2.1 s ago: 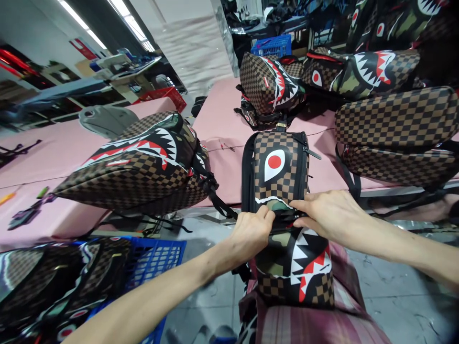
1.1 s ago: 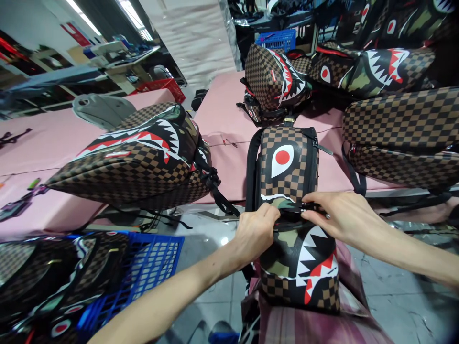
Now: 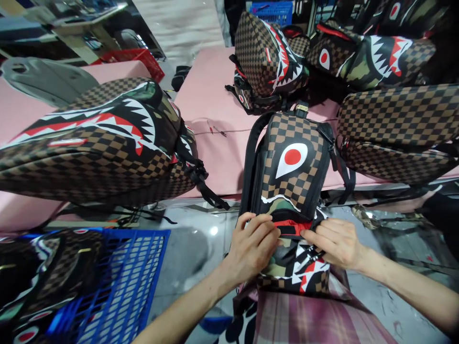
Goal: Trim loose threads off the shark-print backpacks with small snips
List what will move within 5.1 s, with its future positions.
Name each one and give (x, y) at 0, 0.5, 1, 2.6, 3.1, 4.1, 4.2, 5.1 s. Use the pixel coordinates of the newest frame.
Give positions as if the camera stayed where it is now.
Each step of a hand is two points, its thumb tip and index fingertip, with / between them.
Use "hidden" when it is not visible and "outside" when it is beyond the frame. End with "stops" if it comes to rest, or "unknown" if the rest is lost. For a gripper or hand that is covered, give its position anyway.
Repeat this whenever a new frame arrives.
checkered camo shark-print backpack: (288, 201) (288, 200) (312, 199) (324, 196) (309, 202) (312, 197) (315, 197) (332, 184)
small dark thread snips: (313, 218) (311, 213) (360, 197) (376, 221) (361, 220) (332, 219) (339, 227) hidden
left hand: (276, 231)/(280, 230) (276, 200)/(277, 195) (286, 153)/(283, 136) (252, 168)/(254, 167) (312, 172)/(322, 153) (315, 170)/(334, 152) (320, 187)/(326, 173) (319, 233)/(322, 238)
right hand: (312, 234)/(301, 232) (313, 203)/(296, 196) (351, 201)/(341, 187) (376, 220)/(356, 201) (344, 201)/(313, 188) (345, 218)/(315, 211) (350, 220)/(319, 212) (351, 249)/(338, 247)

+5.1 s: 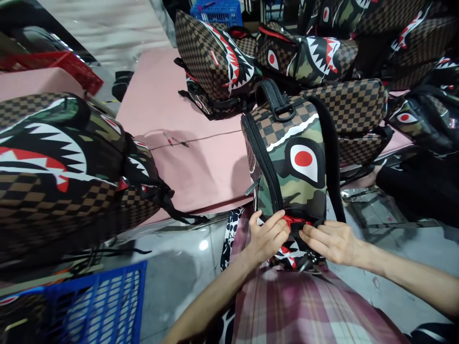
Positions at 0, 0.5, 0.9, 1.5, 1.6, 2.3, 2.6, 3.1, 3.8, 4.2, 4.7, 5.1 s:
checkered camo shark-print backpack: (290, 182) (278, 185) (281, 185) (291, 182) (290, 180) (285, 179) (286, 176) hidden (281, 106) (268, 103) (279, 120) (328, 131)
small dark thread snips: hidden hidden hidden (291, 185) (290, 184) (299, 181) (313, 186) (319, 165) (332, 117) (317, 115) (300, 112) outside
left hand: (284, 230)/(289, 233) (272, 219)/(263, 225) (270, 218)/(263, 223) (267, 205)/(256, 188) (267, 205)/(255, 187) (238, 139)/(243, 144) (262, 98)/(254, 115) unknown
right hand: (311, 238)/(302, 238) (293, 237)/(287, 236) (289, 235)/(285, 234) (304, 181)/(299, 186) (303, 179)/(296, 180) (306, 177)/(292, 168) (312, 184)/(299, 180) unknown

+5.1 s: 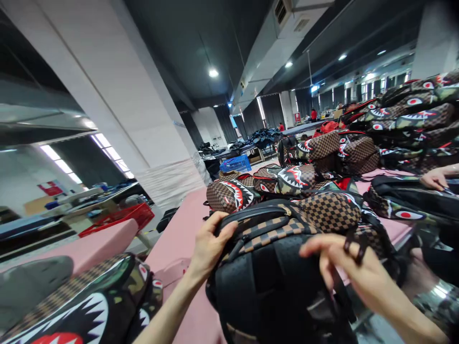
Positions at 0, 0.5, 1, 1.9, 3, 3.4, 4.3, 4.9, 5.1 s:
checkered camo shark-print backpack: (276, 277) (262, 283) (267, 285) (265, 317) (264, 277) (268, 271) (290, 290) (294, 290) (293, 286)
small dark thread snips: (354, 248) (328, 321) (340, 310) (309, 262) (294, 198) (293, 201) (292, 206) (298, 202) (313, 196)
left hand: (233, 221)/(231, 223) (200, 226)/(203, 234) (217, 219)/(216, 233) (239, 233)/(241, 233) (306, 283)/(281, 233) (299, 276)/(275, 222) (281, 260)/(279, 241) (290, 241)/(283, 254) (289, 241)/(290, 236)
right hand: (313, 258)/(297, 259) (311, 297)/(296, 273) (325, 274)/(311, 258) (309, 253)/(296, 248) (282, 202)/(287, 212) (279, 213)/(277, 205) (282, 224)/(279, 227) (282, 211)/(285, 213) (295, 206)/(298, 211)

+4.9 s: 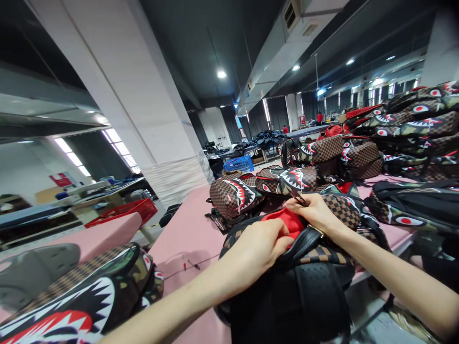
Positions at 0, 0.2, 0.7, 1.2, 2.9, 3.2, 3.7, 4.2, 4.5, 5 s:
checkered camo shark-print backpack: (290, 277) (290, 274) (299, 270) (295, 267) (284, 267) (283, 270) (285, 275) (281, 281) stops
small dark thread snips: (299, 199) (313, 194) (327, 196) (312, 183) (328, 213) (352, 244) (332, 244) (323, 241) hidden hidden
left hand: (290, 233)/(282, 245) (288, 234)/(290, 230) (293, 227)/(300, 224) (294, 215)/(293, 222) (298, 212)/(297, 219) (301, 214)/(298, 220) (300, 216)/(295, 220) (302, 216)/(300, 222) (302, 215)/(300, 222) (305, 213)/(304, 219)
right hand: (283, 205)/(286, 209) (295, 202)/(298, 207) (311, 202)/(313, 213) (295, 193)/(301, 201) (318, 225)/(315, 217) (348, 245)/(345, 235) (336, 253)/(334, 245) (327, 239)/(325, 238) (330, 238)/(324, 238) (327, 237)/(323, 232)

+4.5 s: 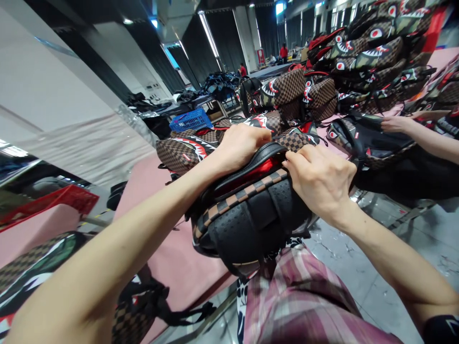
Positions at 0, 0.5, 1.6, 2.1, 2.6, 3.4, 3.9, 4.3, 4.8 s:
left hand: (266, 144)/(266, 154) (269, 143)/(269, 151) (268, 149)/(269, 153) (269, 149)/(267, 152) (271, 150)/(267, 153) (267, 145)/(266, 151) (252, 122)/(251, 130) (153, 189)/(154, 197) (259, 142)/(267, 144)
right hand: (295, 160)/(289, 163) (292, 161)/(288, 158) (287, 163)/(287, 161) (288, 163)/(289, 162) (287, 162)/(288, 162) (282, 160)/(285, 163) (286, 160)/(285, 157) stops

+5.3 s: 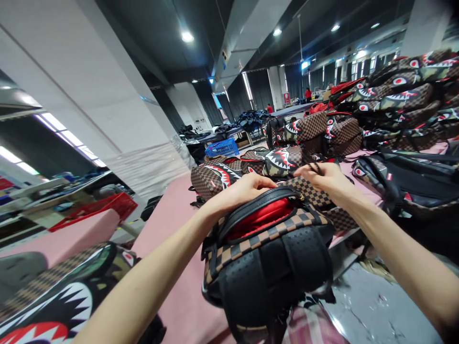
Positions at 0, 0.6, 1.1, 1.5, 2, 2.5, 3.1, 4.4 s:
checkered camo shark-print backpack: (267, 256) (271, 257) (272, 260) (267, 255) (266, 249) (265, 247) (266, 245) hidden
small dark thread snips: (313, 168) (302, 176) (315, 192) (313, 176) (296, 171) (293, 176) (294, 173) (294, 179)
left hand: (279, 195)/(281, 197) (291, 197)/(293, 199) (294, 193)/(278, 201) (288, 188)/(279, 196) (282, 182)/(272, 194) stops
right hand: (301, 174)/(297, 178) (289, 189)/(292, 193) (307, 205)/(298, 198) (305, 183)/(301, 168) (291, 177)/(290, 173) (291, 184)/(289, 178) (291, 180)/(290, 176) (293, 183)/(288, 179)

